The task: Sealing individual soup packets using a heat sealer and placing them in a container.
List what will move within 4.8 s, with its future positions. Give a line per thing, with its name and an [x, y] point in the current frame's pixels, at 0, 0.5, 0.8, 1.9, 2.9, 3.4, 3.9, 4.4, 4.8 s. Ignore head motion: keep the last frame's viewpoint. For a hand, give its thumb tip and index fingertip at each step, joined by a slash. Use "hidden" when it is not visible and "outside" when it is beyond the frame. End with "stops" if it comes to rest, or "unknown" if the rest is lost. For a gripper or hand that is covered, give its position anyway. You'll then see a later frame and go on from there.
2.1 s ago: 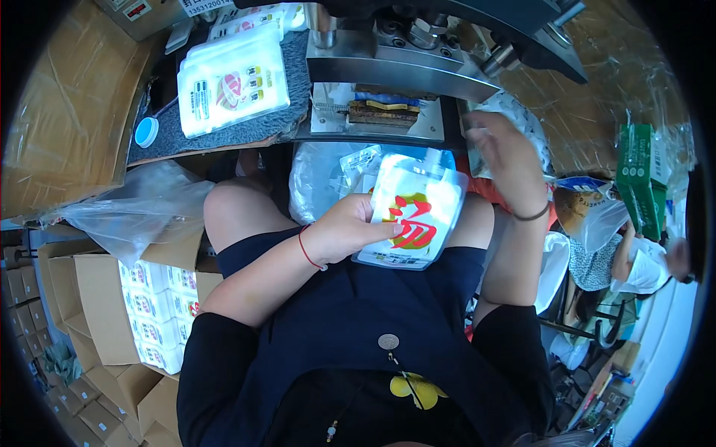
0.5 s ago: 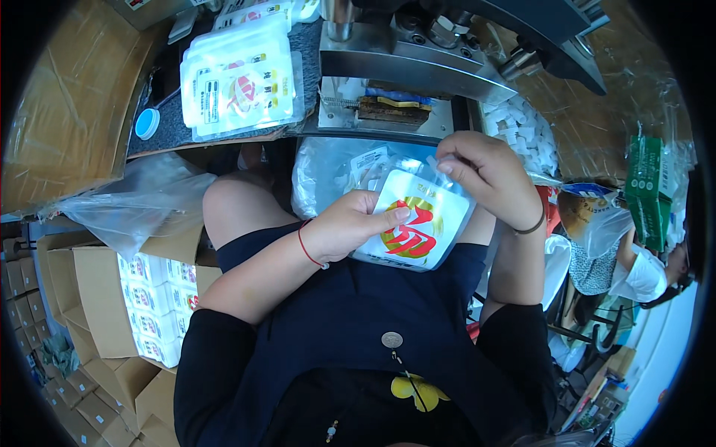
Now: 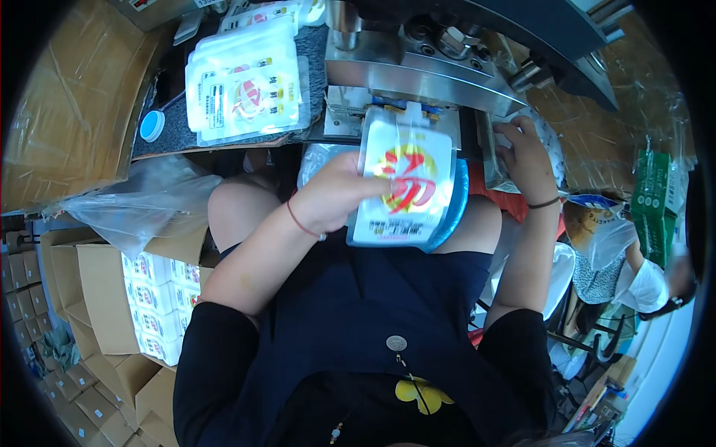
printed soup pouch: [251, 101] [257, 123] [343, 177] [396, 165] hidden hidden hidden hidden hidden
printed soup pouch: hidden [239, 85] [239, 85] [239, 85] [400, 223] [400, 176] [400, 176] hidden hidden
printed soup pouch: hidden hidden hidden hidden [239, 91] [239, 91] [341, 177] [417, 217] [432, 226]
white plastic spout: hidden [526, 147] [509, 137] hidden hidden hidden hidden hidden hidden
white plastic spout: hidden hidden hidden hidden [417, 150] [413, 132] [409, 114] hidden hidden
white plastic spout: hidden hidden hidden hidden hidden [515, 140] [426, 164] [466, 151] [468, 171]
left hand: [397, 188]/[408, 173] [277, 143]/[269, 112] [337, 183]/[335, 180] [289, 102]/[264, 72] [399, 224]/[408, 212] [287, 108]/[264, 79] [335, 184]/[332, 182] [400, 222]/[401, 222] [417, 232]/[424, 237]
right hand: [504, 146]/[500, 127] [525, 146]/[532, 145] [505, 138]/[503, 136] [513, 143]/[512, 130] [500, 143]/[502, 125] [505, 145]/[513, 133] [451, 164]/[449, 153] [475, 151]/[467, 147] [469, 166]/[468, 168]

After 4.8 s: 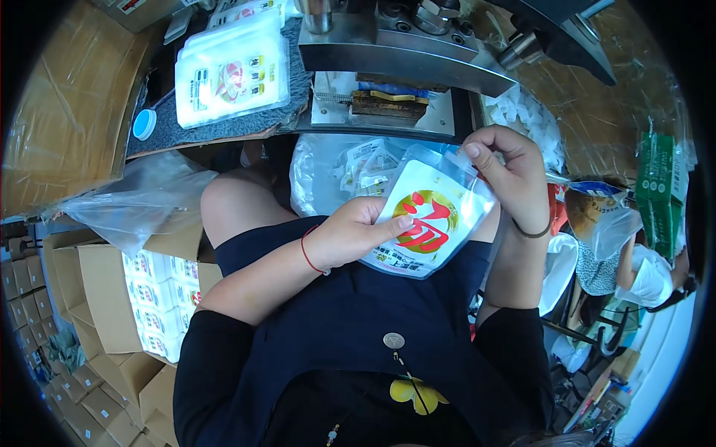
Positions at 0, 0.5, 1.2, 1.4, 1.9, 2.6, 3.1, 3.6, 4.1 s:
printed soup pouch: [427, 216] [421, 216] [400, 155] [400, 155] hidden hidden hidden hidden hidden
printed soup pouch: [230, 83] [230, 83] [230, 83] [237, 73] [259, 99] [269, 200] [273, 193] [302, 202] [379, 217]
left hand: [410, 221]/[419, 226] [409, 231]/[418, 226] [247, 77]/[222, 48] [254, 97]/[236, 68] [266, 124]/[272, 106] [284, 209]/[284, 203] [286, 206]/[287, 202] [298, 212]/[300, 209] [358, 212]/[358, 211]
right hand: [463, 152]/[463, 154] [477, 138]/[479, 121] [508, 127]/[517, 119] [507, 134]/[515, 128] [524, 112]/[529, 103] [399, 205]/[405, 202] [379, 199]/[386, 195] [364, 179]/[366, 169] [408, 192]/[412, 181]

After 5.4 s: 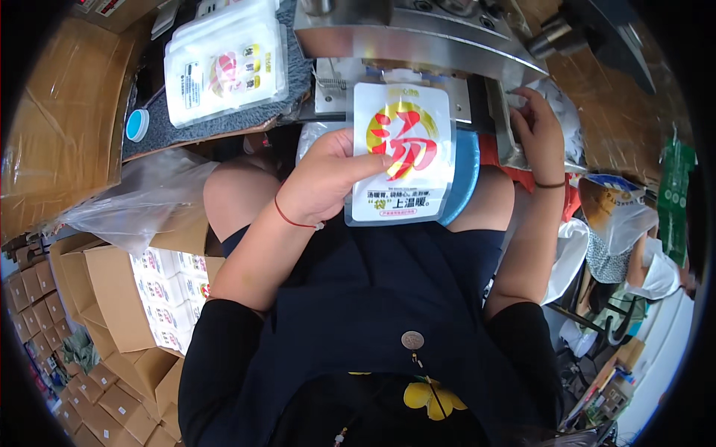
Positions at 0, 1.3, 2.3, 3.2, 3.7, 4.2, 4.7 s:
printed soup pouch: [225, 76] [235, 201] [248, 193] [387, 256] [418, 257] [406, 204] [397, 148]
white plastic spout: hidden hidden hidden hidden [444, 211] [422, 134] hidden
left hand: [391, 159]/[402, 146] [251, 205]/[247, 193] [241, 219]/[244, 206] [363, 255]/[376, 250] [394, 236]/[401, 239] [395, 216]/[405, 198] [377, 131]/[367, 109]
right hand: [515, 112]/[519, 92] [519, 99]/[520, 99] [520, 117]/[525, 99] [536, 109]/[541, 101] [455, 218]/[454, 211] [520, 104]/[516, 89] [526, 100]/[525, 83]

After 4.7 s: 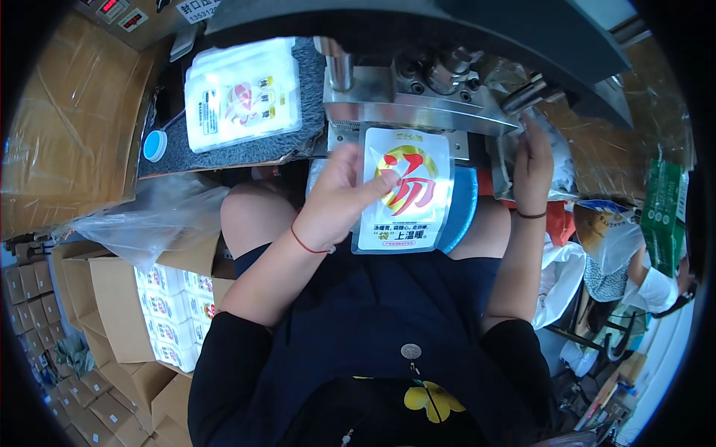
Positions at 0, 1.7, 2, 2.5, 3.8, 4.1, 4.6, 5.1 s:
printed soup pouch: hidden [255, 101] [292, 135] [394, 212] [438, 249] [413, 199] [406, 189] hidden
printed soup pouch: hidden hidden [245, 103] [245, 103] [245, 103] [245, 103] [268, 124] [402, 222]
white plastic spout: hidden hidden [533, 165] [462, 167] [468, 204] [424, 126] hidden hidden
left hand: [387, 173]/[378, 151] [284, 124]/[263, 98] [278, 172]/[279, 150] [370, 203]/[379, 195] [433, 243]/[438, 245] [410, 204]/[421, 187] [289, 150]/[286, 118] [392, 218]/[391, 217]
right hand: [523, 138]/[523, 122] [527, 154]/[529, 140] [525, 173]/[527, 159] [475, 176]/[467, 162] [473, 191]/[466, 181] [527, 161]/[531, 145] [540, 159]/[543, 145] [444, 166]/[437, 151]

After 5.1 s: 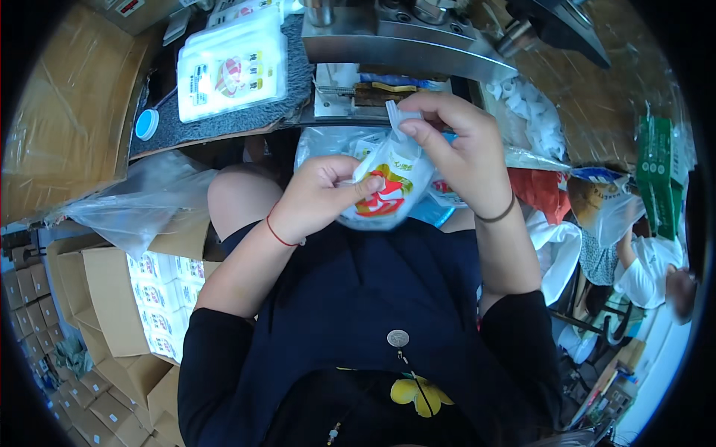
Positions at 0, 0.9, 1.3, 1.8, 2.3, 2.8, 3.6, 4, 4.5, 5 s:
printed soup pouch: [386, 183] [391, 152] [391, 152] hidden hidden hidden hidden hidden hidden hidden
printed soup pouch: [230, 78] [230, 78] [324, 145] [416, 199] [386, 151] [392, 149] hidden hidden hidden hidden
printed soup pouch: hidden hidden [228, 80] [228, 80] [228, 80] [298, 130] [396, 153] [393, 153] [393, 153] hidden
printed soup pouch: hidden hidden hidden hidden hidden [231, 75] [231, 75] [226, 79] [377, 171] [399, 168]
white plastic spout: [398, 118] [395, 97] [394, 88] hidden hidden hidden hidden hidden hidden hidden
white plastic spout: hidden hidden [448, 135] [434, 147] hidden hidden hidden hidden hidden hidden
white plastic spout: hidden hidden hidden hidden hidden [479, 127] [401, 85] hidden hidden hidden
white plastic spout: hidden hidden hidden hidden hidden hidden hidden hidden [430, 107] [408, 97]
left hand: [376, 180]/[376, 181] [266, 101]/[252, 70] [316, 145]/[316, 148] [405, 191]/[414, 193] [370, 130]/[363, 113] [283, 139]/[292, 133] [387, 157]/[398, 142] [272, 108]/[253, 75] [365, 171]/[362, 171] [389, 179]/[400, 161]
right hand: [422, 117]/[416, 106] [518, 110]/[518, 97] [444, 141]/[452, 124] [438, 136]/[432, 131] [501, 114]/[500, 98] [479, 134]/[480, 118] [503, 125]/[498, 103] [515, 118]/[520, 108] [425, 122]/[424, 114] [510, 114]/[508, 94]

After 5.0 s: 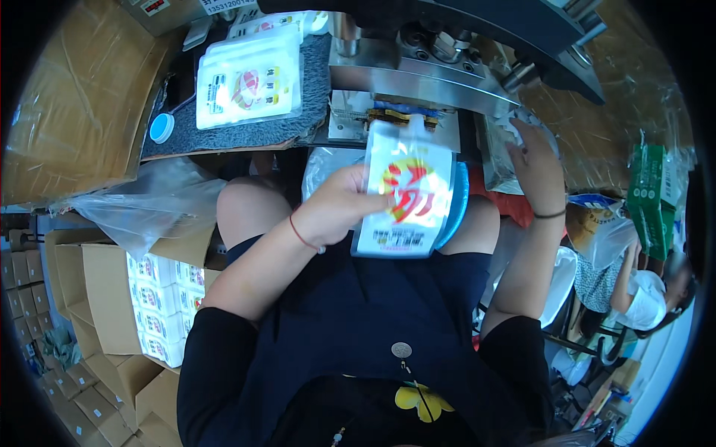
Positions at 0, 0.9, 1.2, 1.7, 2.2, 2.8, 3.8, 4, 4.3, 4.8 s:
printed soup pouch: [405, 192] [412, 175] hidden hidden hidden hidden hidden hidden hidden hidden
printed soup pouch: [248, 89] [343, 187] [399, 225] [398, 171] [399, 173] hidden hidden hidden hidden hidden
printed soup pouch: hidden [245, 88] [245, 88] [245, 88] [273, 142] [421, 231] [388, 176] [388, 176] hidden hidden
printed soup pouch: hidden hidden hidden hidden [245, 91] [245, 91] [264, 117] [255, 118] [255, 102] [318, 163]
white plastic spout: hidden [483, 153] [428, 171] hidden hidden hidden hidden hidden hidden hidden
left hand: [394, 202]/[405, 186] [336, 189]/[334, 187] [390, 217]/[394, 222] [390, 171]/[399, 160] [281, 163]/[284, 137] [407, 231]/[417, 232] [271, 165]/[278, 133] [257, 157]/[267, 134] [250, 136]/[263, 116] [297, 173]/[302, 169]
right hand: [511, 143]/[510, 123] [488, 151]/[487, 142] [442, 169]/[438, 162] [500, 152]/[493, 131] [510, 157]/[507, 144] [453, 171]/[444, 164] [494, 144]/[496, 131] [489, 137]/[492, 126] [501, 126]/[507, 113] [460, 201]/[463, 192]

